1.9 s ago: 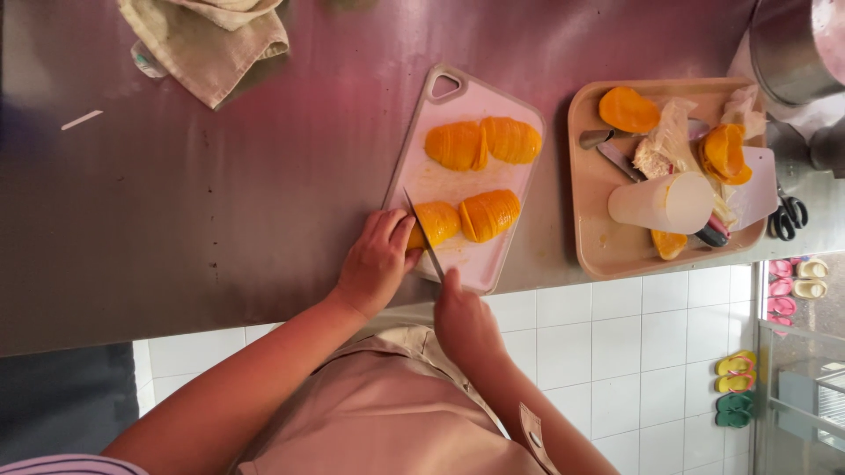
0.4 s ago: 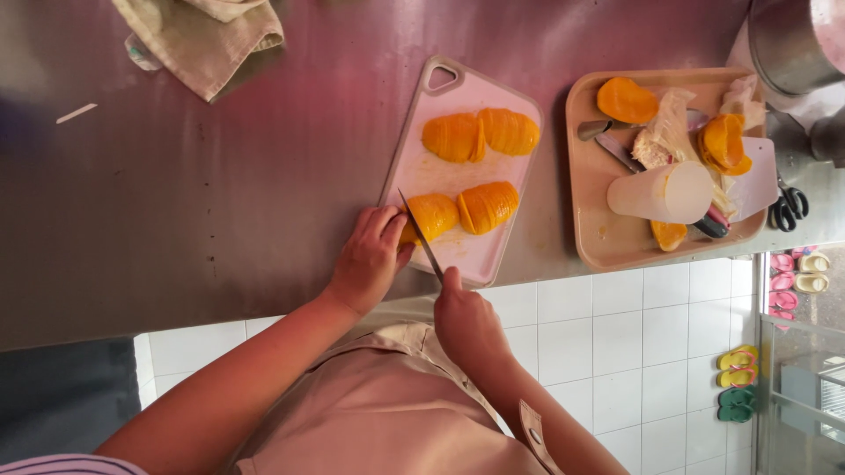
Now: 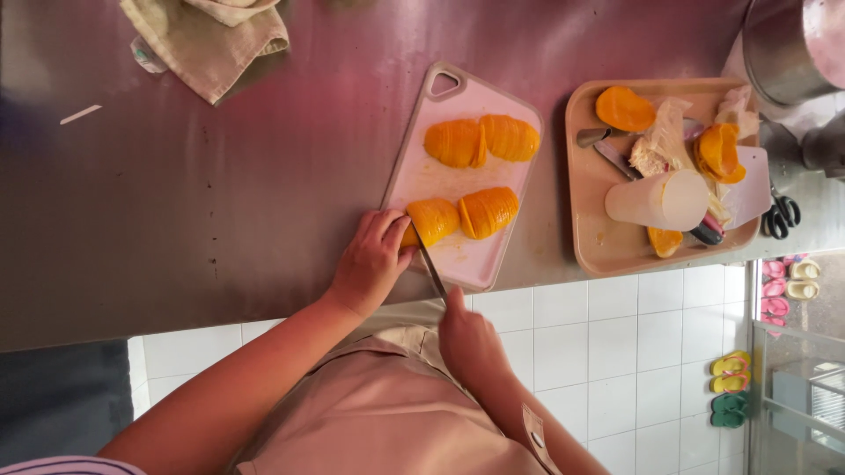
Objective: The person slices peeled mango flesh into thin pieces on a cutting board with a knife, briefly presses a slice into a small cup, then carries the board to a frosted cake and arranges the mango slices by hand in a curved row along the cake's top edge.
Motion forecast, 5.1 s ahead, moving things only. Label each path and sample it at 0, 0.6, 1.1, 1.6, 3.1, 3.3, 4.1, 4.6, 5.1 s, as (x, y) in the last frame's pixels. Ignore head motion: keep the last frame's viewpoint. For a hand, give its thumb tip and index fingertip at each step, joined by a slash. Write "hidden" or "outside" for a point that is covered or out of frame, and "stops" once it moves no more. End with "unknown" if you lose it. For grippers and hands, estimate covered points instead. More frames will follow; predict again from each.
black-handled kitchen knife: (436, 277) (418, 236) (445, 288) (426, 268) (513, 226) (514, 223) (544, 234) (628, 236) (644, 227)
sliced yellow mango half: (430, 220) (430, 220) (430, 220) (430, 220) (444, 182) (446, 174) (444, 173) (436, 173) (436, 173)
sliced orange mango half: (488, 211) (488, 211) (488, 211) (488, 211) (498, 202) stops
left hand: (409, 252)/(407, 219) (404, 254)/(404, 223) (404, 251)/(403, 225) (402, 253)/(403, 223) (406, 182)/(429, 159) (410, 174)/(430, 151) (420, 184)/(434, 157) (472, 212)/(489, 200) (478, 225)/(489, 207)
right hand: (449, 318)/(456, 305) (428, 282)/(437, 272) (457, 329)/(467, 325) (438, 311)/(446, 298) (521, 250)/(509, 238) (514, 241)/(511, 236) (533, 258)/(536, 254) (604, 253)/(619, 242) (600, 240)/(620, 227)

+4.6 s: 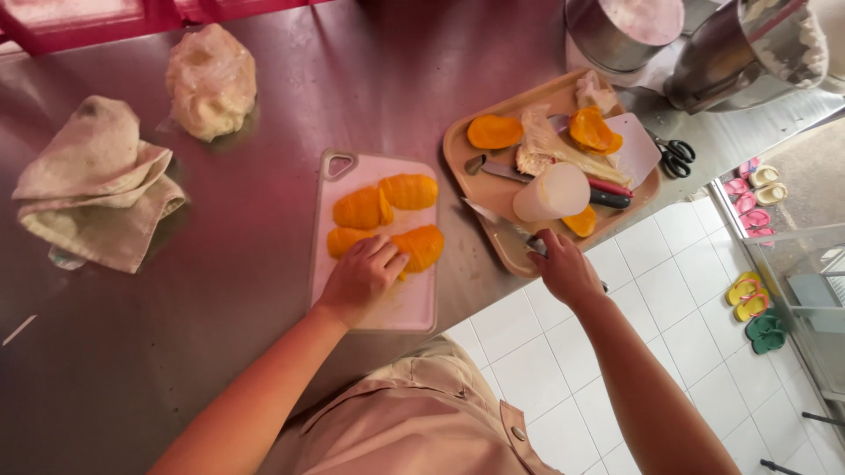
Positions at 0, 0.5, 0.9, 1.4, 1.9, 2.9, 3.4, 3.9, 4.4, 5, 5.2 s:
black-handled kitchen knife: (528, 239) (535, 227) (574, 224) stops
translucent plastic cup: (552, 195) (552, 195) (552, 195) (552, 195) (552, 195) (545, 206) (541, 212) (527, 213) (521, 211) (515, 211) (513, 211)
mango half with skin: (580, 222) (580, 222) (580, 222) (583, 197) (548, 150) (524, 155) (515, 160) (509, 168) (507, 178) (503, 193) (500, 194)
left hand: (391, 273)/(402, 256) (402, 281)/(405, 262) (426, 268)/(418, 242) (580, 169)/(560, 142) (495, 118)/(534, 108) (499, 122)/(515, 99) (481, 131)/(502, 103) (480, 148)/(500, 119) (472, 161)/(503, 134) (473, 174)/(496, 144) (469, 177)/(490, 140)
right hand: (530, 255)/(540, 240) (523, 244)/(535, 227) (608, 223)/(619, 208) (576, 214)/(594, 184) (590, 192)/(628, 136) (546, 242)/(574, 158) (541, 253)/(569, 164) (527, 254)/(549, 164) (520, 254)/(542, 163) (513, 256)/(532, 164) (512, 255)/(530, 163)

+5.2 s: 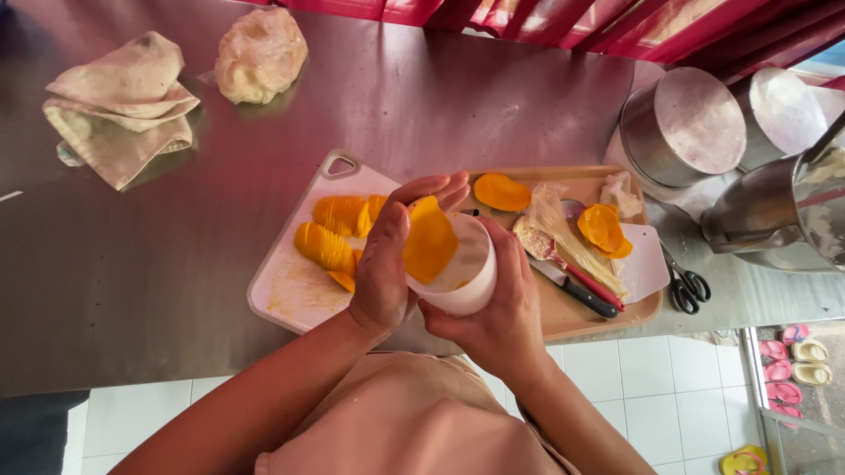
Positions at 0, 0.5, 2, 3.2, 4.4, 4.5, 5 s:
translucent plastic cup: (453, 264) (443, 257) (429, 287) (625, 324) (533, 287) (507, 295) (441, 300)
mango half with skin: (426, 239) (420, 238) hidden (493, 300) (516, 274) stops
peeled mango flesh piece: hidden hidden (420, 289) (597, 322) (488, 285) (470, 291) (404, 298)
left hand: (397, 210)/(441, 184) (384, 203)/(427, 168) (424, 202)/(484, 202) (493, 237)/(522, 257) (471, 289)/(470, 274) (454, 299)/(451, 279) (397, 305)/(397, 286)
right hand: (427, 305)/(474, 222) (414, 297)/(467, 210) (416, 336)/(444, 239) (574, 345)/(640, 297) (510, 329)/(528, 250) (494, 334)/(507, 261) (438, 340)/(432, 263)

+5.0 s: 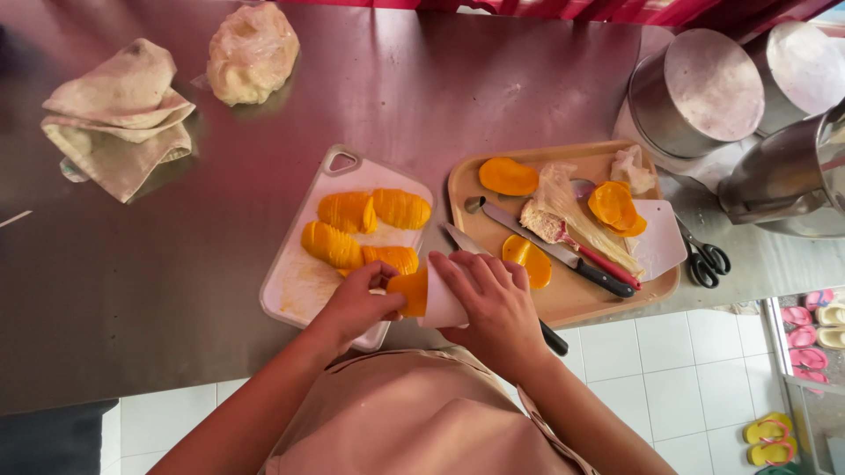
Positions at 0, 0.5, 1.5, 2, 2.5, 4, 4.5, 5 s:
black-handled kitchen knife: (470, 247) (470, 247) (470, 247) (470, 247) (467, 294) (230, 284) (219, 292) (178, 277)
translucent plastic cup: (445, 293) (406, 288) (578, 284) (589, 280) stops
peeled mango flesh piece: (409, 292) (373, 293) (331, 291) (326, 296) (328, 293) (318, 286) stops
left hand: (403, 299)/(402, 279) (371, 302)/(373, 280) (329, 309)/(331, 270) (317, 314)/(321, 277) (326, 314)/(329, 279) (314, 310)/(309, 271) stops
right hand: (445, 332)/(433, 256) (412, 329)/(392, 253) (551, 288)/(613, 270) (558, 290)/(623, 270) (514, 324)/(520, 301) (390, 359)/(389, 345) (409, 376)/(413, 371) (391, 363)/(396, 355)

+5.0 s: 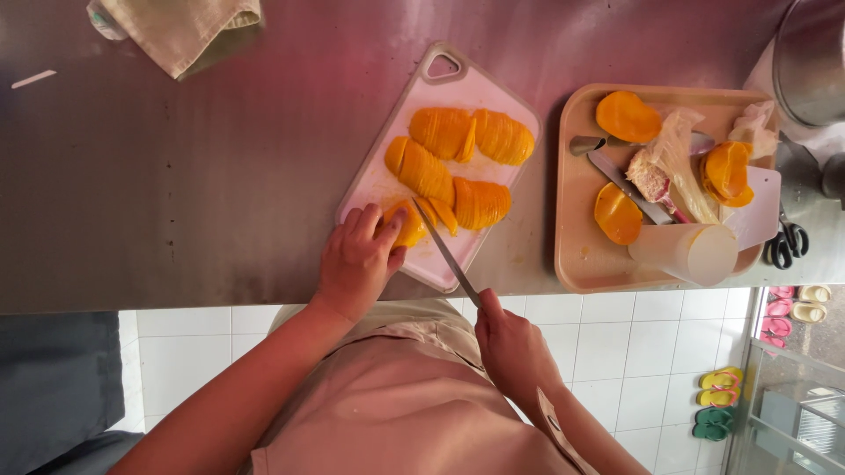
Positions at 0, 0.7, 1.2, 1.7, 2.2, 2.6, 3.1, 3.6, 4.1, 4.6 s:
black-handled kitchen knife: (461, 276) (440, 251) (473, 301) (445, 266) (473, 311) (446, 274) (457, 296) (442, 278) (446, 289) (440, 281)
right hand: (481, 317)/(485, 309) (459, 299)/(463, 283) (495, 344)/(501, 338) (466, 310)/(469, 300) (495, 354)/(501, 346) (467, 319)/(471, 310) (476, 335)/(479, 323) (463, 322)/(467, 313) (466, 329)/(470, 319) (458, 326)/(464, 317)

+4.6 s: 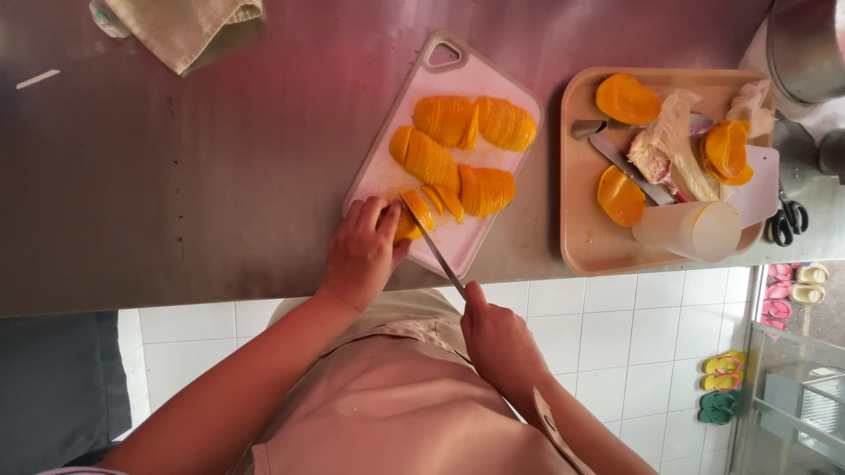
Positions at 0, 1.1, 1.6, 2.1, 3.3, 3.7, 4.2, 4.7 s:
black-handled kitchen knife: (448, 268) (429, 252) (455, 290) (423, 246) (442, 287) (438, 285) (436, 282) (433, 279)
left hand: (402, 244)/(398, 203) (401, 245)/(393, 205) (402, 246)/(393, 203) (398, 246)/(390, 207) (396, 245)/(387, 209) stops
right hand: (468, 311)/(472, 303) (448, 299)/(453, 283) (479, 336)/(484, 331) (444, 295)/(449, 283) (457, 324)/(462, 310) (458, 327)/(463, 320) (454, 320)/(458, 307) (453, 322)/(460, 314)

